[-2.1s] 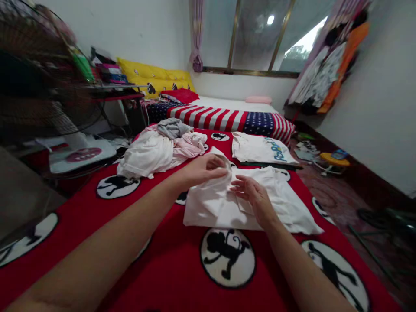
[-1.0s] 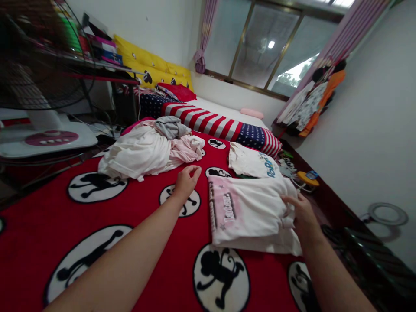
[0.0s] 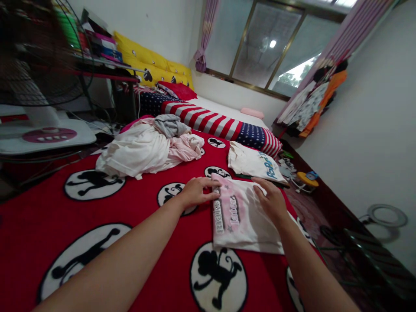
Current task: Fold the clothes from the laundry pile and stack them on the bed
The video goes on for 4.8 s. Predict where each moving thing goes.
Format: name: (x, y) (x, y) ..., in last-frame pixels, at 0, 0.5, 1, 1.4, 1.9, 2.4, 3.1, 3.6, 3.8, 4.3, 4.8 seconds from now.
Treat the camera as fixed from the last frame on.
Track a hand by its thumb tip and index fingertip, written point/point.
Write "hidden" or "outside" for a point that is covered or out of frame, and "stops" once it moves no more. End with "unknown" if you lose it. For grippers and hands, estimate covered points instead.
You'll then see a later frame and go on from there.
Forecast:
white shirt with pink print: (252, 217) (254, 216) (259, 216) (258, 212) (251, 209) (246, 207) (249, 204) (263, 155) (269, 137) (252, 158) (258, 161)
left hand: (220, 195)/(221, 185) (217, 197)/(220, 190) (213, 191)/(219, 184) (210, 187)/(217, 178) (199, 163)/(203, 162) (206, 169)/(205, 168) (210, 179)/(208, 172) (211, 179)/(209, 174) (212, 179)/(209, 174) (213, 178)/(211, 176) (211, 182)/(212, 178)
right hand: (255, 187)/(251, 181) (255, 200)/(258, 187) (212, 205)/(226, 201) (237, 206)/(231, 205) unknown

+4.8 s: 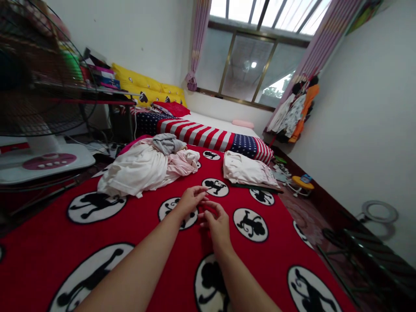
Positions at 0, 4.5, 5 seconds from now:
white T-shirt with blue lettering: (136, 169) (216, 195) (218, 199)
left hand: (209, 194)/(209, 190) (192, 176)/(186, 165) (197, 197)/(203, 185)
right hand: (204, 210)/(204, 204) (235, 205)/(245, 192) (243, 202)/(241, 199)

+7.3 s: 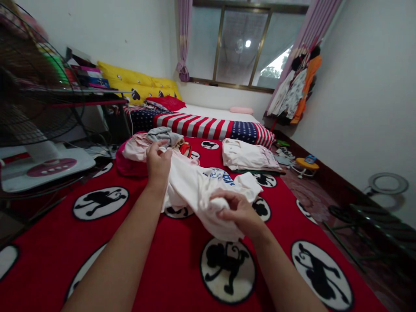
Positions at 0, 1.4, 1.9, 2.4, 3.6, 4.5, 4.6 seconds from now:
white T-shirt with blue lettering: (205, 192) (205, 228) (202, 227) (203, 225) (218, 214) (186, 222) (186, 224)
pale pink garment: (142, 150) (142, 150) (161, 156) (166, 149) stops
right hand: (220, 214)/(216, 199) (228, 203)/(219, 190) (227, 199)/(222, 198) (227, 200)/(220, 189) (276, 188)/(278, 190) (222, 206)/(213, 199) (222, 225)/(210, 216)

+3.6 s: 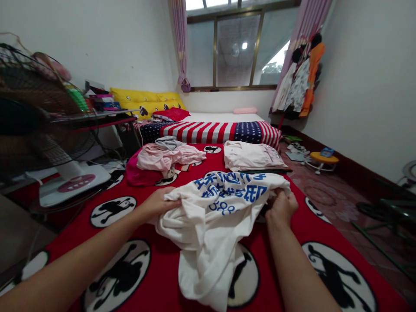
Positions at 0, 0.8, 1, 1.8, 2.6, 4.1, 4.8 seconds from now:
white T-shirt with blue lettering: (218, 217) (185, 226) (186, 228) (190, 240) (215, 213) (174, 214) (193, 215)
left hand: (182, 202)/(180, 192) (157, 170)/(159, 168) (173, 189)/(177, 180) (155, 212)/(168, 185) (215, 175)/(216, 162) (119, 211)/(123, 207) unknown
right hand: (277, 186)/(280, 189) (217, 208)/(211, 202) (216, 227)/(208, 219) (217, 221)/(216, 218) (294, 181)/(290, 174) (235, 194)/(236, 189) (246, 232)/(240, 227)

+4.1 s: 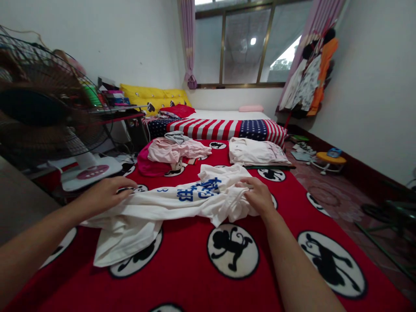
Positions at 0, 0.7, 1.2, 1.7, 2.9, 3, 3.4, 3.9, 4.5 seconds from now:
white T-shirt with blue lettering: (182, 201) (201, 202) (222, 141) (208, 217) (214, 201) (210, 203) (208, 211) (212, 215) (218, 210)
right hand: (240, 185)/(240, 181) (249, 219)/(242, 215) (307, 144)/(301, 132) (321, 282)/(301, 257) (265, 143)/(274, 130) (267, 155)/(278, 141) (305, 207)/(305, 203) (308, 240)/(311, 233) (235, 256)/(228, 248)

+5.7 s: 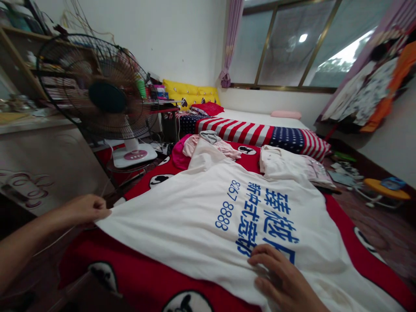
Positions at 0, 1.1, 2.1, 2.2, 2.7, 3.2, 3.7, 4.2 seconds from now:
white T-shirt with blue lettering: (237, 217) (238, 224) (233, 217) (230, 219) (227, 219) (222, 222) (223, 225) (226, 229)
left hand: (111, 213)/(98, 216) (215, 188)/(215, 190) (183, 152)/(184, 150) (192, 154)/(193, 152) (244, 192)/(243, 183) stops
right hand: (257, 278)/(249, 266) (256, 277)/(251, 265) (258, 279)/(250, 264) (259, 279)/(251, 264) (308, 262)/(298, 251) (325, 231)/(327, 232) (348, 232)/(354, 227) (337, 214)/(336, 215)

